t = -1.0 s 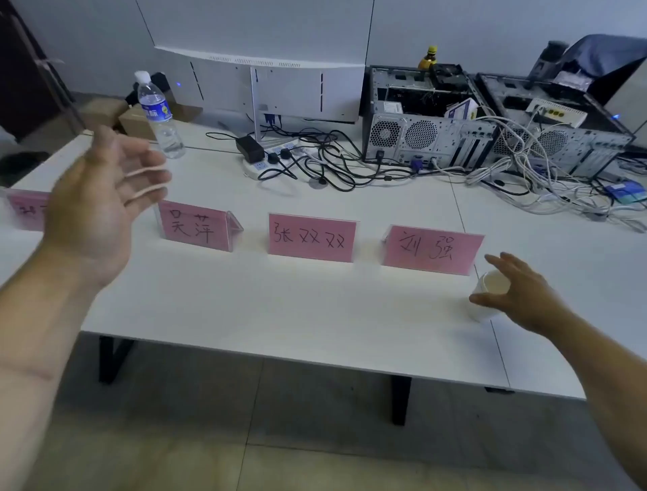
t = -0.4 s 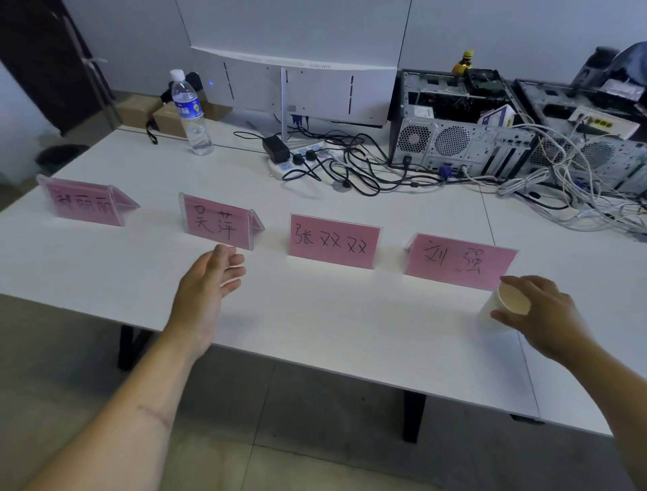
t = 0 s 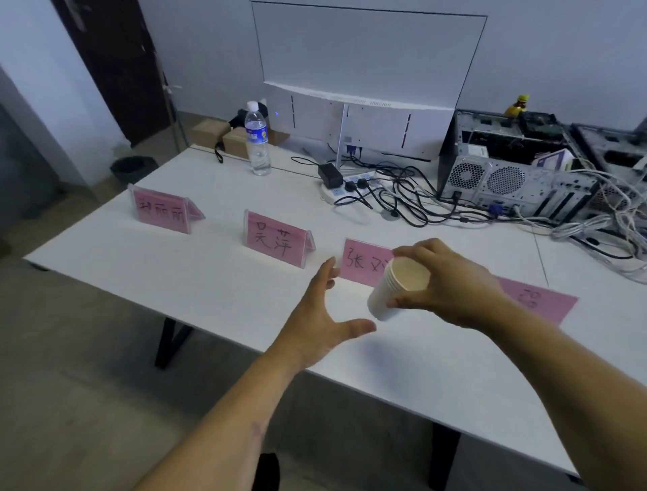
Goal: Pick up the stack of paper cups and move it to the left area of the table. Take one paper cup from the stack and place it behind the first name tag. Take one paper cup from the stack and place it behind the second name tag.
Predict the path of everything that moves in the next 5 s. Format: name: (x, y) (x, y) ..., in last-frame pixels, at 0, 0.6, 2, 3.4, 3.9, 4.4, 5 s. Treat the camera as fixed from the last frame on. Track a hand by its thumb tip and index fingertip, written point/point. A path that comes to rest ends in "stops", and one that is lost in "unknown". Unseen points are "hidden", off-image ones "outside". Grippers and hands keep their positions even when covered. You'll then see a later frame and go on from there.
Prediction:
white paper cup: (397, 288) (239, 200) (123, 186) (189, 168) (213, 174) (215, 172) (246, 181)
white paper cup: hidden hidden hidden (196, 165) (284, 169) (294, 206) (294, 210)
left hand: (378, 321)/(337, 255) (269, 230)/(243, 183) (146, 200)/(125, 176) (209, 183)/(192, 155) (232, 187)/(212, 164) (233, 188)/(216, 164) (264, 197)/(246, 170)
right hand: (387, 302)/(391, 247) (227, 214)/(235, 171) (173, 185)/(186, 159) (176, 167)/(187, 136) (268, 172)/(286, 140) (279, 210)/(297, 182) (245, 177)/(258, 150)

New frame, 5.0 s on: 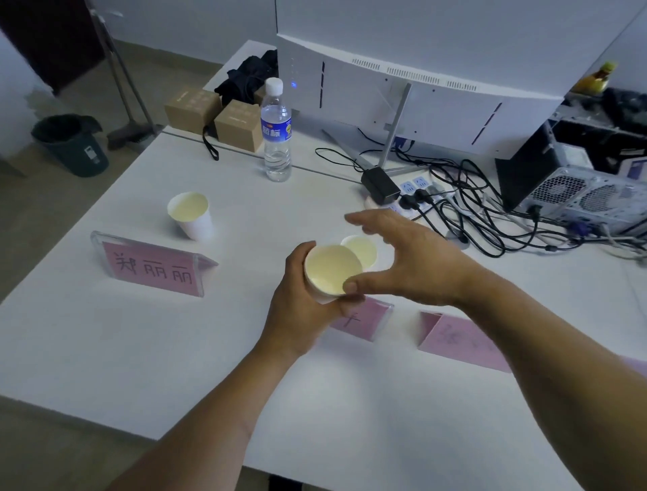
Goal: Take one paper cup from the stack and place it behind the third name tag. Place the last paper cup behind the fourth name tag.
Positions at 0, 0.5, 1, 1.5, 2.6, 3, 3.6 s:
white paper cup: (332, 273) (433, 289) (486, 318) (501, 317) (592, 325) outside outside
white paper cup: hidden (460, 289) (563, 257) (501, 283) (502, 290) stops
left hand: (365, 303)/(318, 242) (458, 321)/(428, 256) (524, 344)/(467, 283) (537, 348)/(484, 284) (588, 358)/(550, 274) outside/(626, 283) outside/(630, 305)
right hand: (345, 285)/(345, 213) (453, 319)/(439, 240) (565, 270)/(566, 198) (492, 301)/(500, 247) (608, 371)/(596, 277) outside (644, 341)/outside

